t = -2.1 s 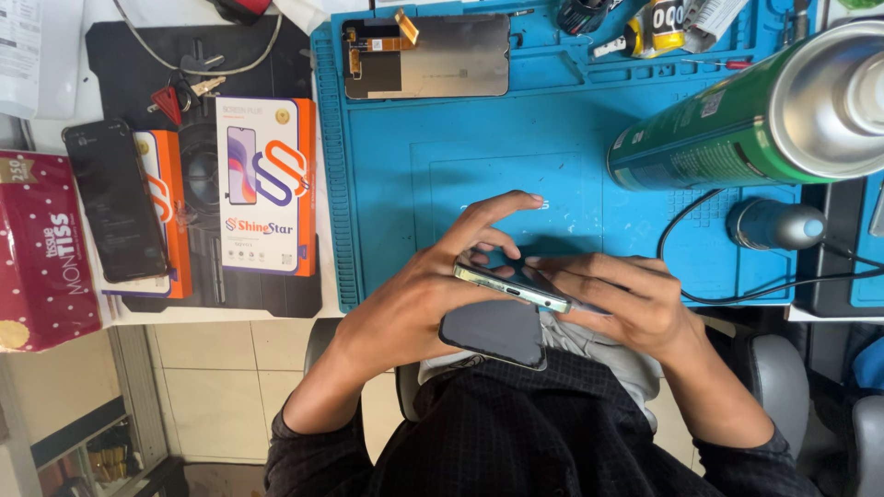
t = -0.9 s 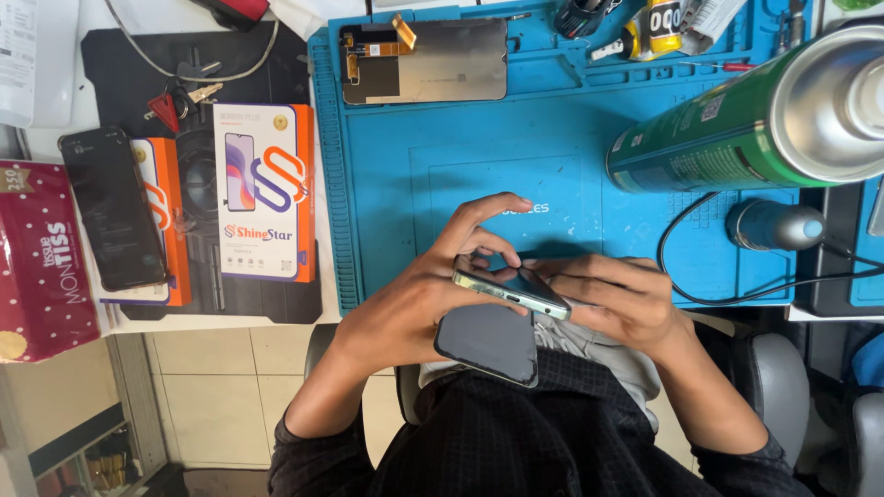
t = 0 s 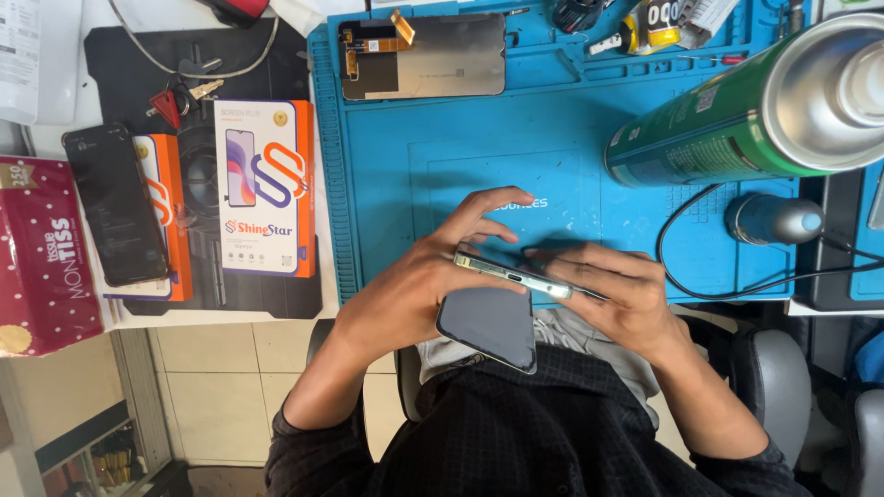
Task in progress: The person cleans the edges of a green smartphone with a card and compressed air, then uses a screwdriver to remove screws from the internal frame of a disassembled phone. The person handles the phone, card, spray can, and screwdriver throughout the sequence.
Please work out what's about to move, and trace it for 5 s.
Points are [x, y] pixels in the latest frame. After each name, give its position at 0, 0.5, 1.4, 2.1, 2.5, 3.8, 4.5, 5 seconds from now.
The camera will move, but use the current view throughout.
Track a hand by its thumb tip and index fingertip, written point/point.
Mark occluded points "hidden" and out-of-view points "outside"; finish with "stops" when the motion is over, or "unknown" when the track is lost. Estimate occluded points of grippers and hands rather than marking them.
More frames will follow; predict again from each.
white ShineStar card: [587, 293] [583, 303] [573, 306] hidden hidden hidden hidden hidden
left hand: [488, 328]/[535, 293] [495, 340]/[530, 295] [478, 333]/[523, 297] [493, 346]/[516, 309] [494, 345]/[517, 311] [505, 327]/[526, 286] [487, 323]/[519, 293] [493, 328]/[523, 301]
right hand: [546, 288]/[545, 266] [549, 284]/[549, 272] [549, 296]/[549, 275] [550, 304]/[549, 278] [561, 302]/[547, 276] [537, 290]/[547, 279] [539, 297]/[551, 284] [538, 298]/[545, 279]

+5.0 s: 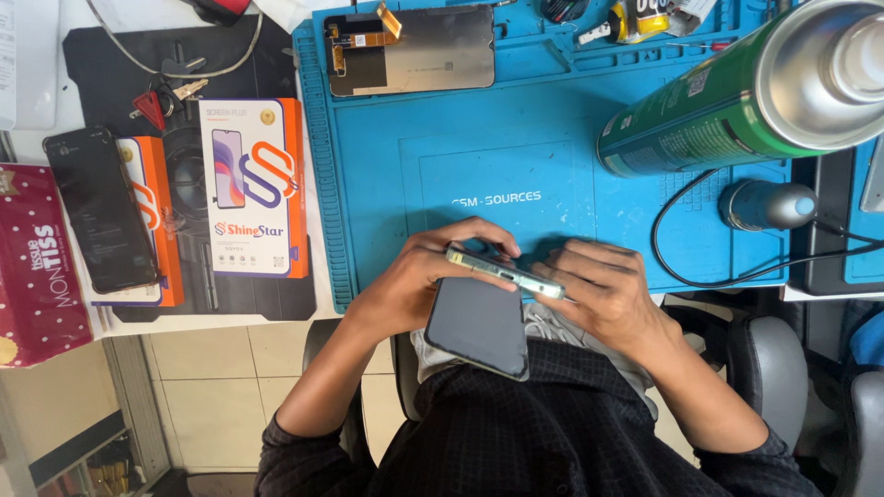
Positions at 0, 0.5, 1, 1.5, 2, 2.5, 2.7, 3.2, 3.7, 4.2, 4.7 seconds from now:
smartphone body with exposed battery: [504, 269] [502, 269] [498, 266] [468, 216] [450, 154] [459, 208] [492, 226] [492, 274] [498, 276] stops
green phone back cover with dark inside: [478, 326] [477, 327] [473, 323] [461, 264] [455, 223] [462, 263] [497, 285] [487, 338] [491, 347] stops
white ShineStar card: hidden hidden hidden [574, 259] [624, 229] [635, 232] [615, 238] [583, 272] hidden hidden hidden
left hand: [489, 320]/[518, 291] [488, 318]/[516, 294] [492, 315]/[515, 288] [492, 276]/[491, 266] [494, 250]/[487, 223] [496, 268]/[499, 249] [508, 287]/[516, 258] [499, 304]/[509, 290] [499, 289]/[510, 277] [501, 293]/[501, 293] [502, 294]/[507, 290]
right hand: [533, 290]/[539, 270] [533, 284]/[544, 274] [533, 289]/[540, 272] [566, 274]/[561, 266] [667, 221]/[595, 195] [613, 247]/[610, 240] [594, 245]/[605, 241] [562, 276]/[558, 259] [555, 284]/[542, 258] [561, 283]/[539, 258] [557, 282]/[549, 258]

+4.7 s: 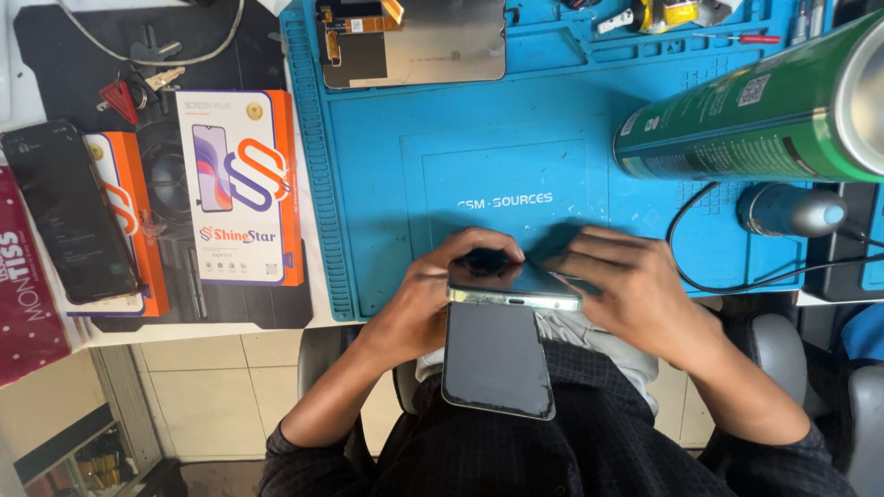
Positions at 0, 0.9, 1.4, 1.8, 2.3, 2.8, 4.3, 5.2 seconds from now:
smartphone body with exposed battery: [511, 283] [518, 273] [517, 269] [523, 282] [519, 285] [519, 284] [520, 285] [513, 302]
green phone back cover with dark inside: [496, 359] [502, 343] [499, 339] [505, 349] [504, 363] [504, 363] [504, 367] [491, 390]
white ShineStar card: hidden [748, 220] [687, 219] stops
green spray can: [767, 119] [767, 119] [809, 157] [671, 366] [646, 356] [643, 354] [633, 352] [718, 179]
left hand: [510, 302]/[516, 299] [506, 325]/[529, 300] [504, 313]/[524, 296] [510, 311]/[529, 298] [516, 316]/[525, 304] [513, 320]/[529, 300] [513, 314]/[523, 309] [505, 319]/[522, 278]
right hand: [566, 286]/[558, 261] outside [773, 206]/outside [645, 384]/[632, 283] [595, 368]/[578, 265] [596, 373]/[582, 275] [583, 373]/[579, 272] [642, 221]/[781, 124]

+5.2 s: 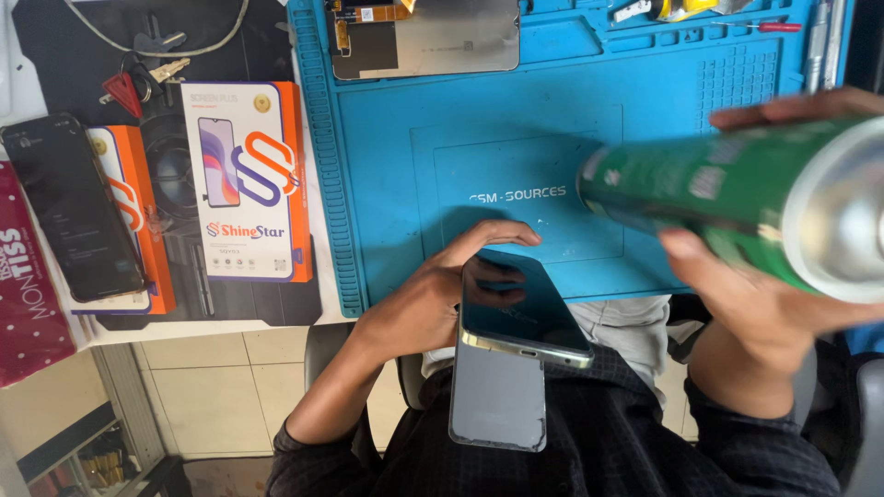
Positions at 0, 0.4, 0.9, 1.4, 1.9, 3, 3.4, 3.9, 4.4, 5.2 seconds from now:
smartphone body with exposed battery: [522, 306] [529, 308] [543, 284] [544, 284] [545, 285] [532, 299] [534, 291] [472, 163] [439, 186] [371, 233]
green phone back cover with dark inside: [499, 395] [506, 393] [516, 359] [515, 363] [514, 363] [498, 378] [494, 371] [435, 243] [471, 246] [454, 232]
white ShineStar card: [702, 223] [702, 223] [700, 230] hidden hidden hidden hidden [575, 318] [598, 358] [580, 339]
green spray can: [746, 193] [732, 155] [738, 167] stops
left hand: [513, 323]/[532, 282] [515, 309]/[534, 298] [522, 330]/[548, 308] [522, 333]/[545, 310] [522, 334]/[545, 312] [520, 328]/[531, 311] [517, 326]/[536, 306] [480, 298]/[494, 282] [484, 331]/[480, 322] [461, 317]/[483, 290]
right hand: [660, 230]/[815, 135] [617, 234]/[742, 94] [696, 232]/[735, 190] [613, 291]/[606, 277] [578, 304]/[597, 290] [593, 297]/[568, 271] [558, 309]/[570, 293] [560, 336]/[558, 315] [562, 356]/[553, 356] [537, 335]/[538, 345]

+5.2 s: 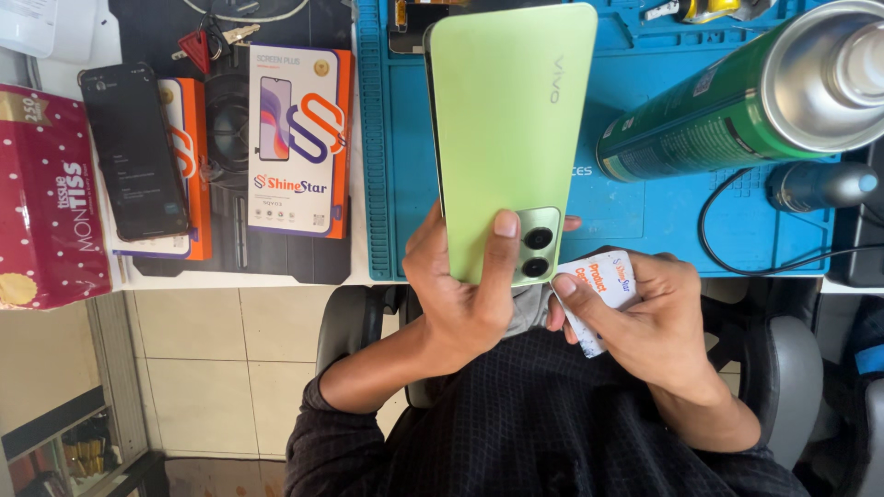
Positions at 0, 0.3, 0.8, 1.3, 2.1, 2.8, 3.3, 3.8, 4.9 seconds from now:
smartphone body with exposed battery: [438, 138] [434, 114] [426, 72] [419, 29] [429, 86] [631, 247] [571, 233] [567, 226] [540, 239]
green phone back cover with dark inside: [510, 142] [511, 142] [472, 137] [439, 144] [392, 145] [537, 280] [395, 80] [466, 111] [459, 163]
white ShineStar card: [597, 297] [589, 295] [572, 293] [553, 293] [595, 271] [651, 248] [669, 256] [684, 241] [721, 159]
green spray can: [739, 106] [739, 106] [739, 106] [739, 106] [739, 106] [739, 106] [739, 106] [739, 106] [657, 90]
left hand: [511, 214]/[527, 204] [510, 204]/[529, 199] [493, 201]/[515, 198] [473, 209]/[501, 203] [439, 214]/[479, 171] [475, 290]/[473, 298] [373, 154]/[428, 120] [454, 169]/[433, 91] [643, 178]/[579, 71]
right hand: [561, 280]/[560, 294] [554, 277]/[552, 291] [543, 273]/[540, 286] [526, 273]/[519, 279] [581, 260]/[567, 248] [604, 272]/[603, 245] [626, 244]/[627, 227] [623, 263]/[660, 211] [702, 148]/[688, 127]

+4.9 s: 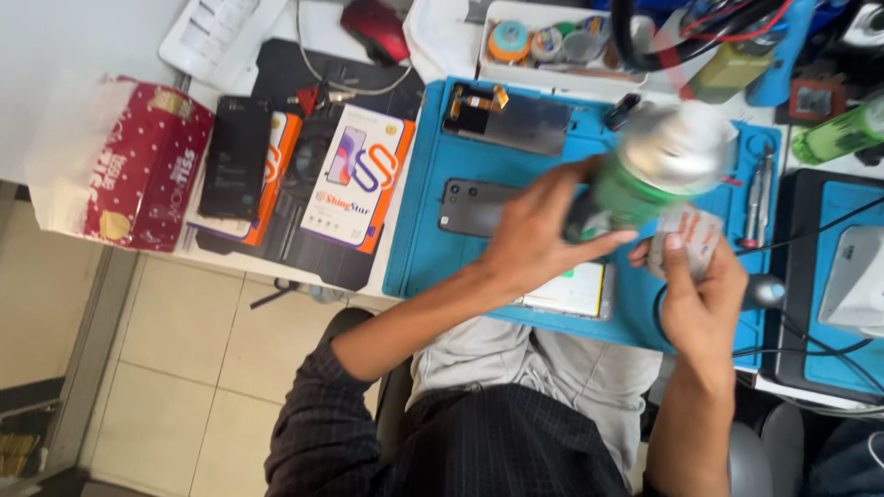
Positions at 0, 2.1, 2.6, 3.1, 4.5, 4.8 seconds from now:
smartphone body with exposed battery: [559, 287] [559, 287] [559, 287] [559, 287] [563, 244] [551, 237]
white ShineStar card: [684, 243] [726, 281] [693, 264] [628, 266] [626, 158] [626, 158]
green spray can: [644, 177] hidden hidden hidden [361, 7] [361, 7]
right hand: [671, 232]/[663, 218] [666, 279]/[670, 248] [665, 265]/[663, 258] [620, 261]/[622, 249] [563, 314]/[587, 225] [538, 306]/[632, 227]

